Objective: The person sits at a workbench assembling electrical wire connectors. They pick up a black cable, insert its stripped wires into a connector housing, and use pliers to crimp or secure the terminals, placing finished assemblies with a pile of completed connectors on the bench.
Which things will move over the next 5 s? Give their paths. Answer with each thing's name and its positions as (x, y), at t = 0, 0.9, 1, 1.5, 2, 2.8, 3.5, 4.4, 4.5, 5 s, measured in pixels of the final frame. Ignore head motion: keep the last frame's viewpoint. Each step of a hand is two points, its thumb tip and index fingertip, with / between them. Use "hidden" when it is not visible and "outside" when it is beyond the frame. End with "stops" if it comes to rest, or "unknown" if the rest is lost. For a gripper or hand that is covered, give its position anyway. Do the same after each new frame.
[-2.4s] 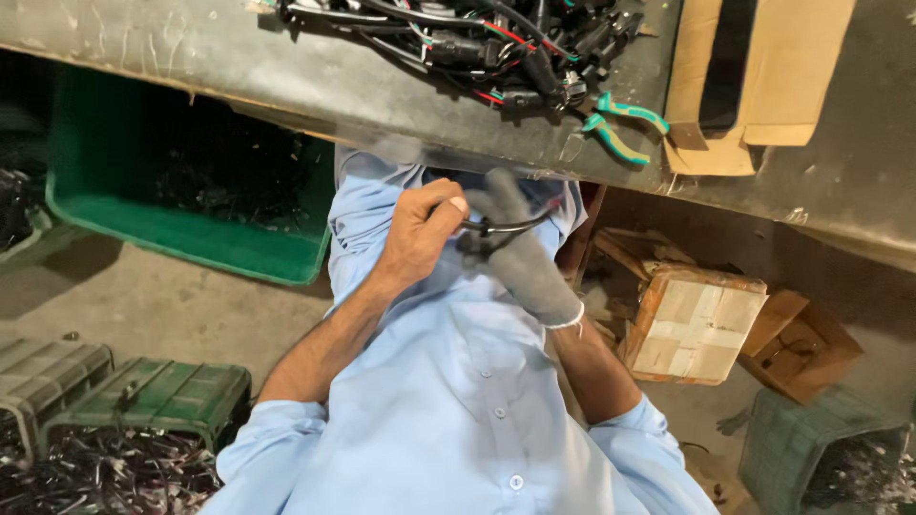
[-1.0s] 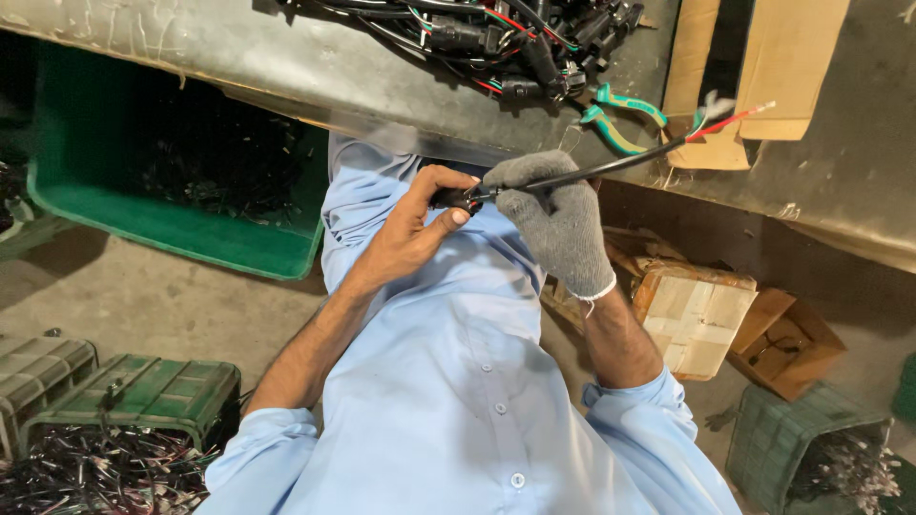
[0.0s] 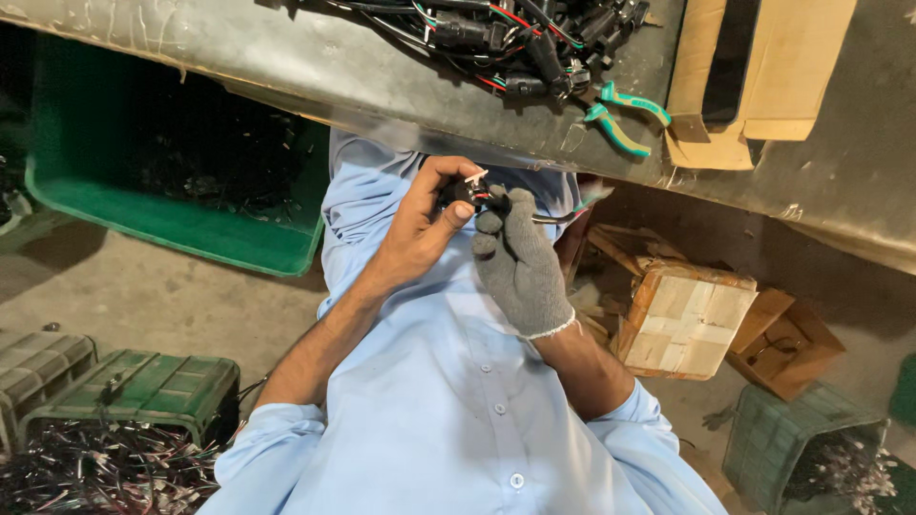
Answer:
green-handled pliers: (603, 104) (603, 104) (603, 104) (603, 104) (594, 132) (521, 191) (502, 217) (493, 223) (493, 221) (490, 215)
black cable with connector: (541, 219) (630, 191) (611, 181) (563, 154) (529, 124) (543, 145) (552, 155) (535, 141) (538, 141) (546, 135)
left hand: (473, 208)/(473, 173) (472, 219)/(483, 200) (476, 215)/(485, 194) (478, 215)/(482, 189) (452, 177)/(455, 158) (464, 219)/(454, 187) (472, 222)/(467, 199) (469, 208)/(461, 173) (468, 207)/(460, 172) (468, 197)/(463, 165)
right hand: (529, 201)/(506, 191) (483, 225)/(492, 207) (483, 215)/(497, 197) (487, 203)/(491, 186) (535, 173)/(610, 116) (489, 182)/(479, 183) (485, 217)/(482, 199) (474, 231)/(491, 226) (471, 228)/(490, 223) (470, 223)/(484, 218)

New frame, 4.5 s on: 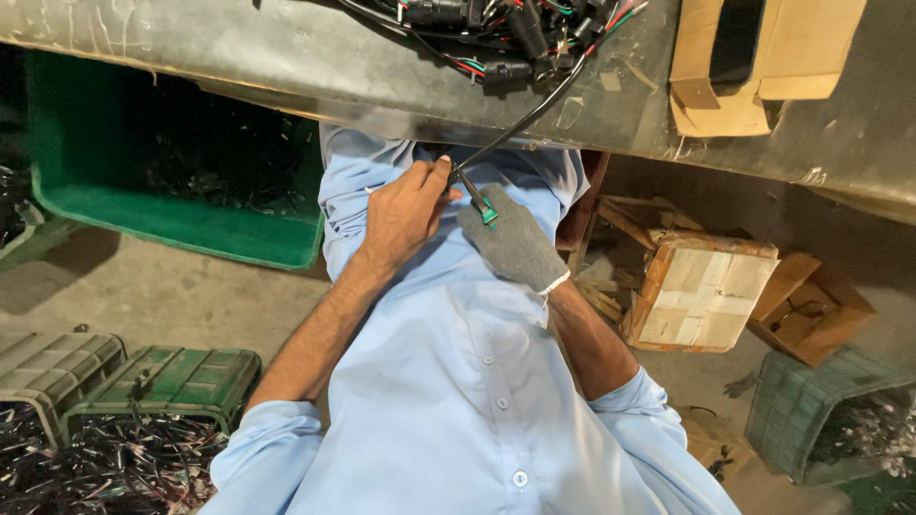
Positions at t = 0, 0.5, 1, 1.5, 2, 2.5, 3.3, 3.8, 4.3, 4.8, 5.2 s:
green-handled pliers: (484, 207) (480, 201) (477, 194) (486, 198) (538, 113) (563, 88) stops
black cable with connector: (527, 122) (534, 115) (528, 115) (523, 115) (126, 181) hidden hidden hidden hidden hidden hidden
black cable with connector: hidden hidden hidden hidden hidden hidden (481, 164) (473, 92) (568, 121) (568, 116) (559, 115)
left hand: (457, 194)/(446, 159) (457, 185)/(449, 151) (454, 187)/(443, 153) (473, 188)/(455, 153) (304, 138)/(218, 114) outside (399, 120)/(362, 109) (343, 124)/(340, 55) (463, 195)/(444, 165) (464, 187)/(472, 165) (481, 182)/(485, 163)
right hand: (462, 216)/(482, 209) (461, 211)/(476, 204) (455, 198)/(465, 179) (466, 209)/(475, 196) (515, 131)/(536, 89) (556, 96)/(599, 66) (488, 181)/(489, 165) (475, 179)/(476, 147) (492, 166)/(483, 153) (473, 183)/(481, 168) (482, 179)/(492, 162)

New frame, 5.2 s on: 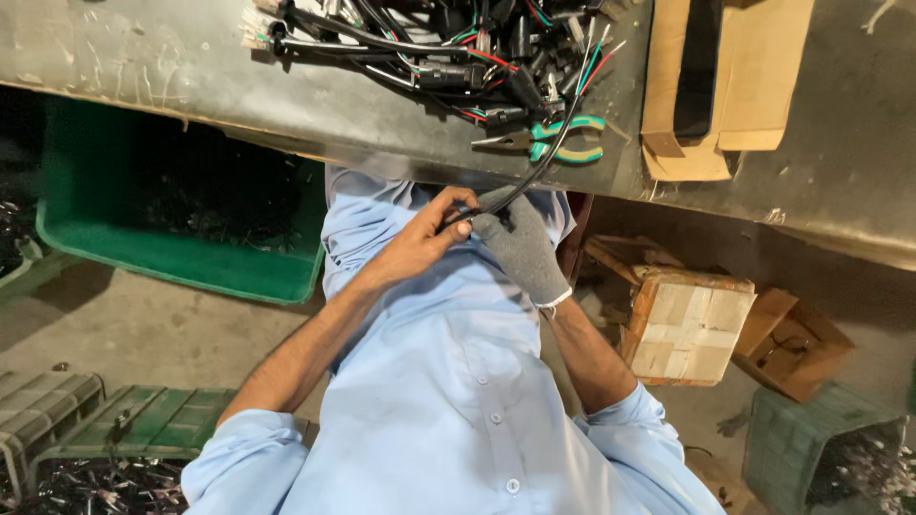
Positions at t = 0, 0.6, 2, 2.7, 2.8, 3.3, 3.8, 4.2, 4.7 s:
green-handled pliers: (541, 142) (540, 210) (481, 243) (468, 233) (472, 233) (476, 235) (513, 185) (535, 148) (540, 144)
black cable with connector: (544, 164) (524, 151) (512, 166) (522, 163) (515, 168) (506, 166) (234, 151) hidden hidden
left hand: (474, 223)/(478, 207) (453, 211)/(450, 188) (459, 231)/(441, 203) (456, 224)/(438, 195) (449, 226)/(438, 203) (460, 227)/(441, 195) (346, 187)/(307, 170) (345, 95)/(356, 66) (481, 199)/(496, 175)
right hand: (475, 221)/(484, 205) (525, 210)/(542, 183) (468, 261)/(485, 244) (447, 246)/(449, 226) (452, 239)/(460, 217) (463, 251)/(471, 230) (503, 182)/(510, 155) (500, 163)/(539, 129) (517, 205)/(525, 183)

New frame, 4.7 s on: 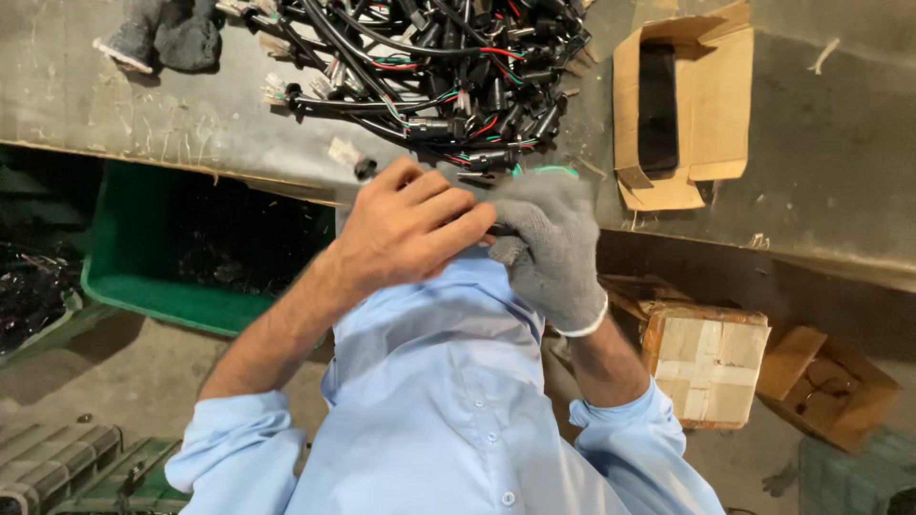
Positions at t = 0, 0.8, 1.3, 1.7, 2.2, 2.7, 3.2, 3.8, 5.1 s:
green-handled pliers: (524, 173) (524, 173) (524, 173) (524, 173) (524, 173) (524, 173) (524, 173) (470, 274) (468, 277)
black cable with connector: (444, 203) (450, 248) (534, 207) (553, 249) (564, 224) (526, 198) (511, 187) (504, 197) (506, 203)
left hand: (461, 227)/(471, 205) (417, 227)/(389, 224) (451, 273)/(453, 251) (450, 267)/(436, 242) (464, 272)/(464, 253) (469, 269)/(472, 252) (452, 249)/(456, 233) (450, 274)/(444, 255) (444, 263)/(437, 238)
right hand: (495, 233)/(500, 212) (458, 263)/(448, 251) (469, 244)/(465, 240) (471, 261)/(470, 249) (473, 268)/(478, 254) (474, 267)/(487, 243) (482, 242)/(494, 220) (457, 276)/(462, 249) (449, 286)/(461, 279)

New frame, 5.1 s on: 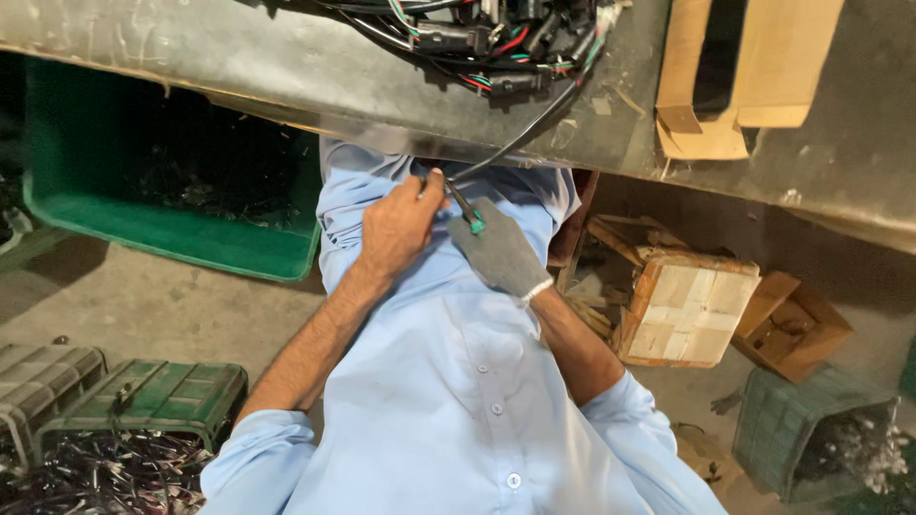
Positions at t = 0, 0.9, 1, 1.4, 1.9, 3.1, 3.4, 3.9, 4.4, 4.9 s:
green-handled pliers: (472, 219) (482, 210) (483, 207) (481, 203) (532, 117) stops
black cable with connector: (522, 136) (528, 137) (527, 135) (491, 131) hidden hidden hidden hidden hidden hidden
black cable with connector: hidden hidden hidden hidden hidden (466, 205) (457, 203) (554, 143) (578, 152) (561, 143)
left hand: (446, 202)/(440, 173) (450, 196)/(448, 182) (452, 200)/(443, 176) (418, 205)/(403, 177) (304, 67)/(298, 47) (392, 168)/(370, 162) (392, 157)/(375, 132) (461, 216)/(462, 193) (462, 221)/(476, 204) (471, 209)/(476, 188)
right hand: (450, 228)/(463, 220) (458, 210)/(468, 191) (459, 212)/(472, 190) (466, 206)/(475, 185) (497, 138)/(541, 91) (474, 220)/(471, 207) (464, 220)/(456, 195) (479, 190)/(480, 187) (472, 216)/(478, 202) (477, 207)/(488, 180)

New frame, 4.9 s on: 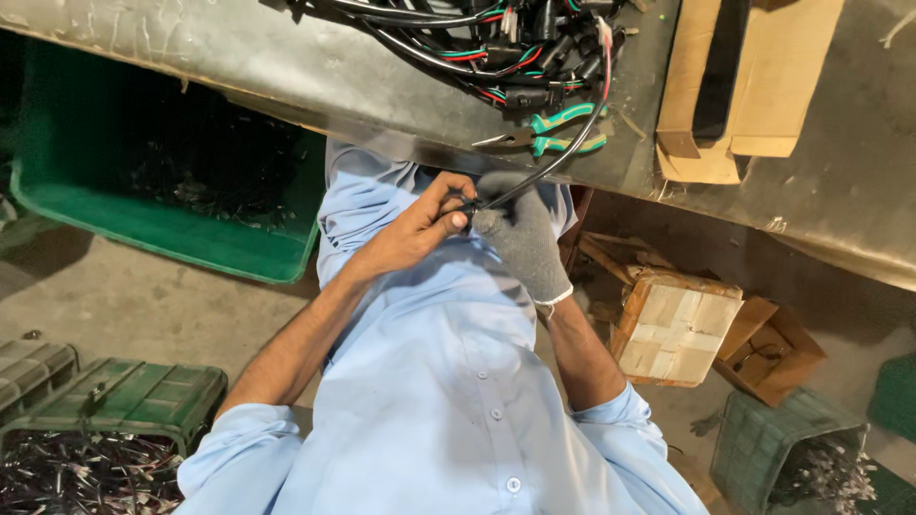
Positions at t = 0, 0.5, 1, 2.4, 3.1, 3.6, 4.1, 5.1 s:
green-handled pliers: (541, 136) (539, 136) (482, 219) (477, 218) (474, 226) (467, 216) (461, 211) (475, 211)
black cable with connector: (561, 159) (543, 121) (538, 147) (527, 141) (525, 142) (522, 144) (520, 136) (527, 154)
left hand: (472, 217)/(477, 197) (448, 182)/(457, 171) (457, 220)/(447, 196) (448, 214)/(431, 186) (450, 210)/(433, 180) (439, 201)/(427, 168) (439, 198)/(425, 163) (455, 208)/(441, 173)
right hand: (477, 216)/(489, 191) (502, 186)/(539, 142) (464, 220)/(466, 207) (461, 229)/(472, 216) (455, 233)/(471, 227) (450, 227)/(464, 201) (439, 220)/(456, 207) (454, 219)/(462, 196)

